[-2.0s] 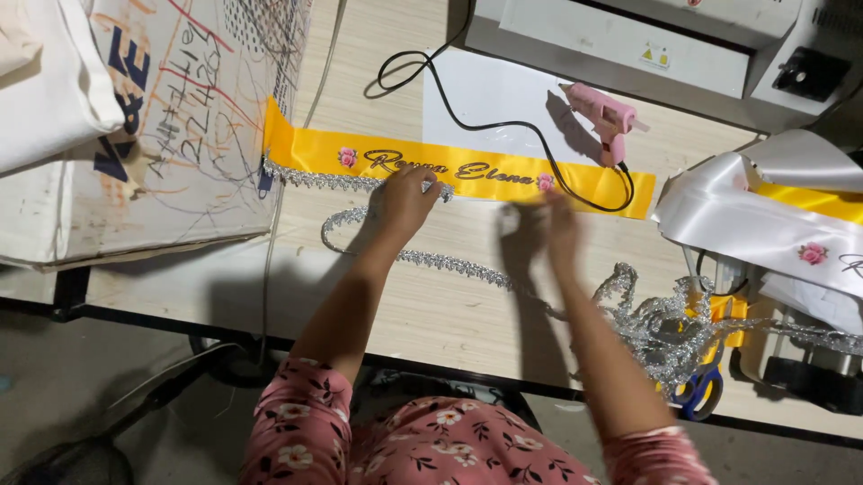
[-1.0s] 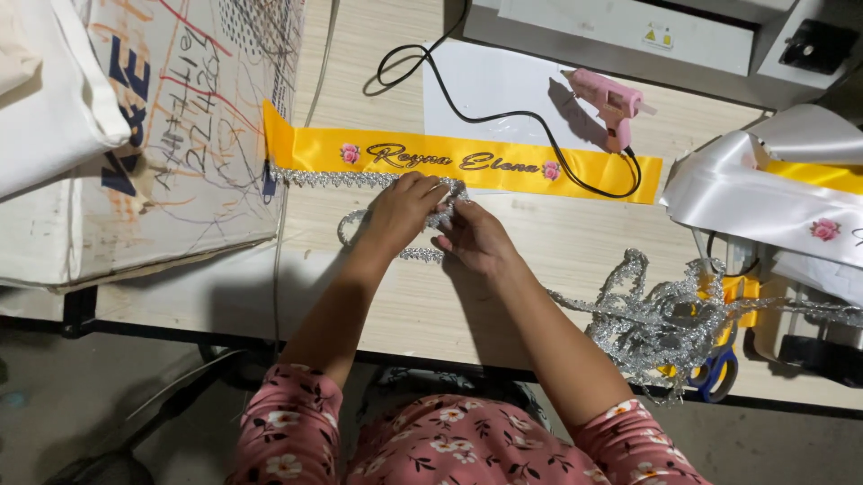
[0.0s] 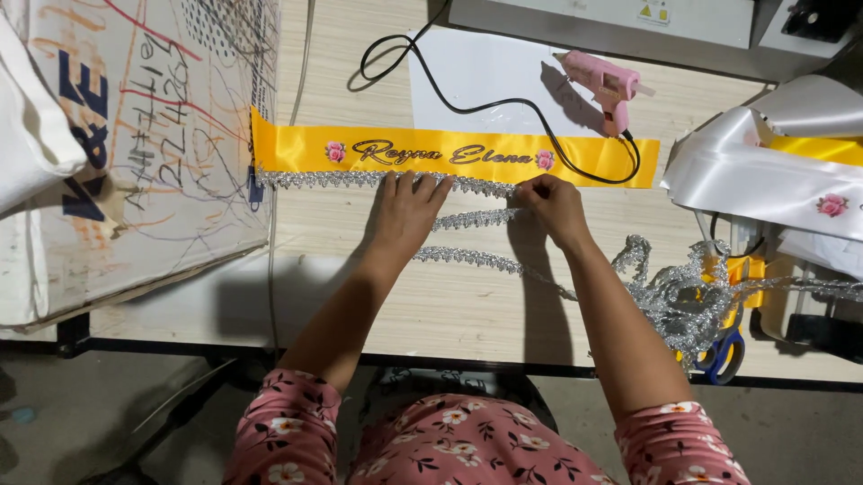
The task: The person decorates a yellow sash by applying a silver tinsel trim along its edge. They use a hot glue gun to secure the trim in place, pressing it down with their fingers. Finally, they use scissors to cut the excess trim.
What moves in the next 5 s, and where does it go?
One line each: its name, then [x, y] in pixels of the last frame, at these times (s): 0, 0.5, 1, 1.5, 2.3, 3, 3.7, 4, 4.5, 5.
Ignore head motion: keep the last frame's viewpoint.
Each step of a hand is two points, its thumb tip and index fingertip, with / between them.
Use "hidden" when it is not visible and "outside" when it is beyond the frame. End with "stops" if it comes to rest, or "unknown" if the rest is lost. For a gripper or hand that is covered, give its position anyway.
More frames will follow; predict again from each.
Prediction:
silver tinsel trim: [472, 186] [471, 184] [475, 183] [480, 181] [475, 178] [473, 180] [464, 179] [447, 180] stops
left hand: [427, 201]/[449, 175] [425, 203]/[448, 174] [429, 204]/[453, 175] [433, 200]/[460, 172] [440, 195]/[466, 168] [438, 200]/[462, 173] [429, 205]/[445, 172] [402, 202]/[392, 171] [356, 197]/[335, 167] [353, 196]/[330, 165]
right hand: [523, 192]/[523, 193] [519, 184]/[524, 189] [518, 182]/[524, 186] [514, 178]/[524, 181] [511, 182]/[514, 173] [480, 207]/[483, 179] [483, 207]/[482, 181] [481, 210]/[479, 180] [484, 210]/[483, 189] [486, 213]/[485, 188]

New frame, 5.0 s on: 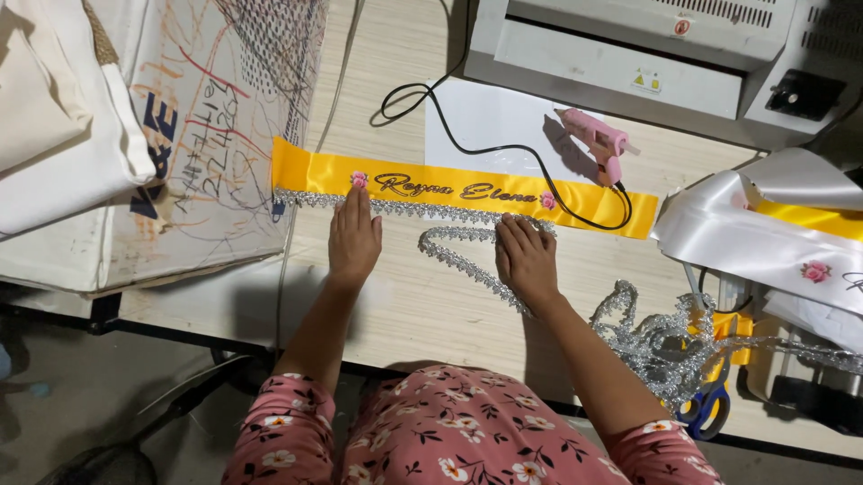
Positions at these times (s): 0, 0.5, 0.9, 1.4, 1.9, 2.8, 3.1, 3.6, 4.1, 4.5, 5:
silver tinsel trim: [468, 216] [468, 215] [469, 216] [476, 213] [469, 205] [453, 191] [458, 191] [468, 208] [469, 215] [486, 221] [531, 222]
left hand: [379, 220]/[363, 190] [374, 216]/[369, 194] [371, 217]/[371, 197] [369, 218]/[363, 198] [360, 212]/[356, 195] [373, 214]/[367, 191] [375, 215]/[365, 192] [361, 218]/[356, 200] [363, 221]/[363, 197] [393, 215]/[391, 198] [505, 234]/[506, 226]
right hand: [500, 246]/[501, 224] [501, 245]/[501, 224] [502, 245]/[502, 223] [503, 246]/[504, 223] [504, 243]/[505, 221] [508, 240]/[506, 220] [508, 240]/[506, 221] [506, 244]/[506, 225] [504, 249]/[504, 229] [506, 251]/[508, 230] [536, 246]/[548, 243]

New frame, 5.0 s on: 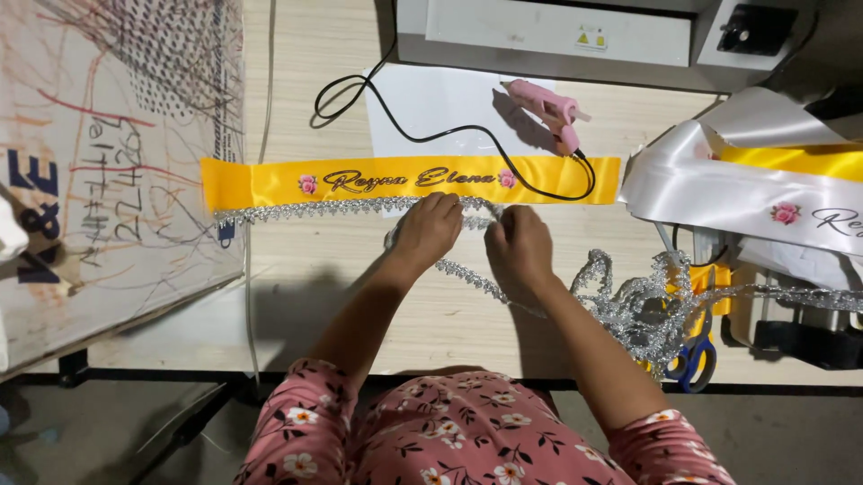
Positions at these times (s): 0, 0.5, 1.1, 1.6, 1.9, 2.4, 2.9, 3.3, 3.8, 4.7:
yellow lettered satin sash: [415, 178] [414, 172] [410, 171] [392, 174] [358, 180] [362, 183] [380, 188] [380, 185] [386, 184] [389, 183]
silver tinsel trim: [472, 205] [462, 207] [412, 245] [412, 245] [412, 245] [412, 245] [421, 242] [421, 235] [427, 277] [424, 278]
pink hot glue gun: [549, 108] [549, 108] [549, 108] [549, 108] [549, 108] [549, 108] [549, 108] [549, 108] [549, 108] [526, 96]
left hand: [460, 218]/[460, 209] [464, 213]/[463, 203] [307, 221]/[283, 212] [249, 201]/[235, 183] [215, 210]/[192, 190] [274, 228]/[237, 219] [424, 231]/[427, 214] [450, 227]/[426, 214] [428, 215]/[426, 210] [426, 215]/[427, 207]
right hand: [495, 224]/[507, 218] [505, 208]/[508, 201] [499, 226]/[495, 200] [492, 228]/[489, 202] [456, 236]/[451, 209] [456, 234]/[451, 205] [455, 225]/[451, 193] [471, 224]/[471, 194] [507, 204]/[501, 202] [536, 115]/[547, 101]

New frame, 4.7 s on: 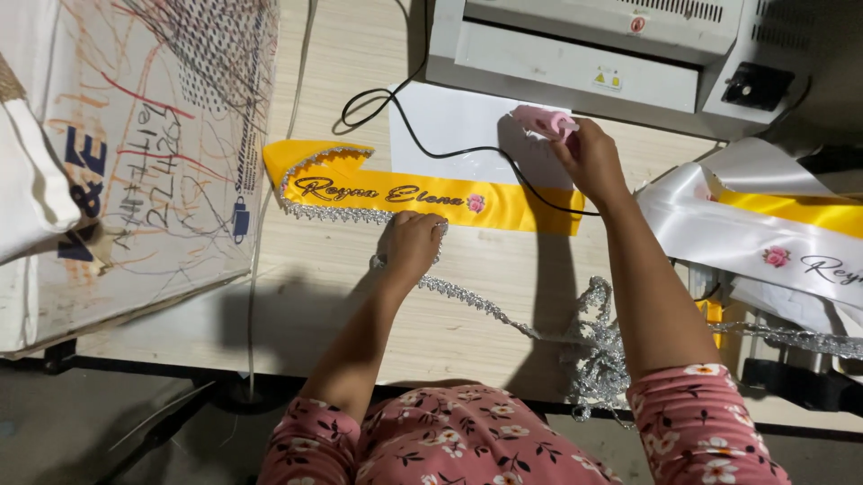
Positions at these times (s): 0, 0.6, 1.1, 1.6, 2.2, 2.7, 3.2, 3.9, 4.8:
pink hot glue gun: [547, 124] [551, 118] [627, 116] [617, 130] [603, 164] [587, 175] [514, 212] [484, 210] [485, 207]
left hand: [440, 227]/[442, 220] [438, 228]/[443, 217] [434, 232]/[442, 221] [433, 232]/[442, 218] [432, 228]/[437, 222] [431, 222]/[435, 220] [431, 212]/[431, 209] stops
right hand: [556, 143]/[567, 131] [564, 136]/[571, 124] [633, 136]/[626, 136] [614, 151]/[603, 132] [612, 174]/[595, 175] [596, 186]/[579, 191] [525, 221]/[522, 219] [489, 219]/[495, 214] [491, 219]/[502, 210]

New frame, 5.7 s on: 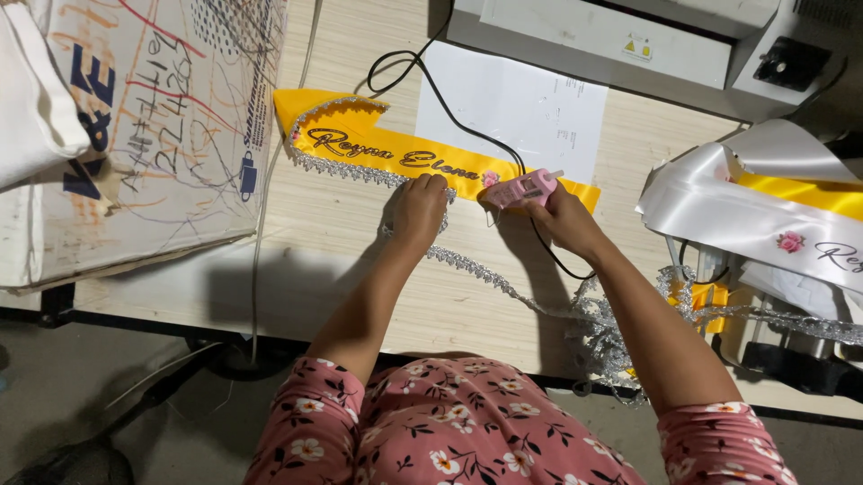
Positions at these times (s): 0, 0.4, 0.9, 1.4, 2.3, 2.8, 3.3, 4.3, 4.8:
pink hot glue gun: [523, 190] [531, 193] [526, 192] [528, 192] [546, 192] [509, 177] [500, 178] [538, 183] [547, 187]
right hand: [528, 203]/[538, 197] [537, 205]/[542, 197] [531, 204]/[537, 196] [533, 205]/[540, 197] [551, 208]/[554, 199] [512, 190]/[517, 186] [505, 192]/[514, 182] [542, 196]/[549, 188] [549, 199]/[557, 194]

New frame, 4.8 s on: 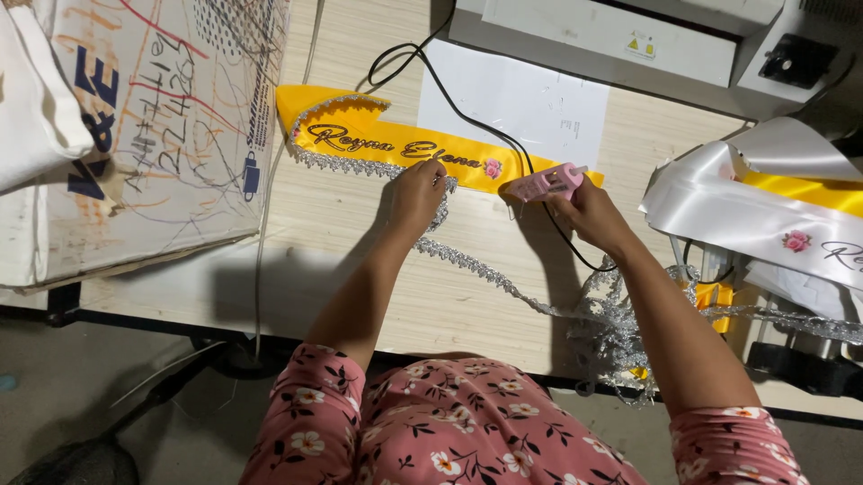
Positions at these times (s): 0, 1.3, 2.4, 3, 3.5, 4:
silver tinsel trim: [452, 256] [454, 259] [443, 230] [451, 209] [482, 200] [510, 207]
pink hot glue gun: [549, 185] [585, 175] [587, 124] stops
left hand: [443, 179]/[439, 173] [443, 181]/[439, 177] [451, 186]/[446, 181] [439, 183]/[434, 181] [436, 211]/[458, 184] [440, 205]/[461, 183]
right hand: [550, 196]/[559, 192] [588, 189]/[590, 178] [476, 224]/[474, 214] [458, 218]/[465, 218] [507, 213]/[511, 207] [542, 206]/[540, 202]

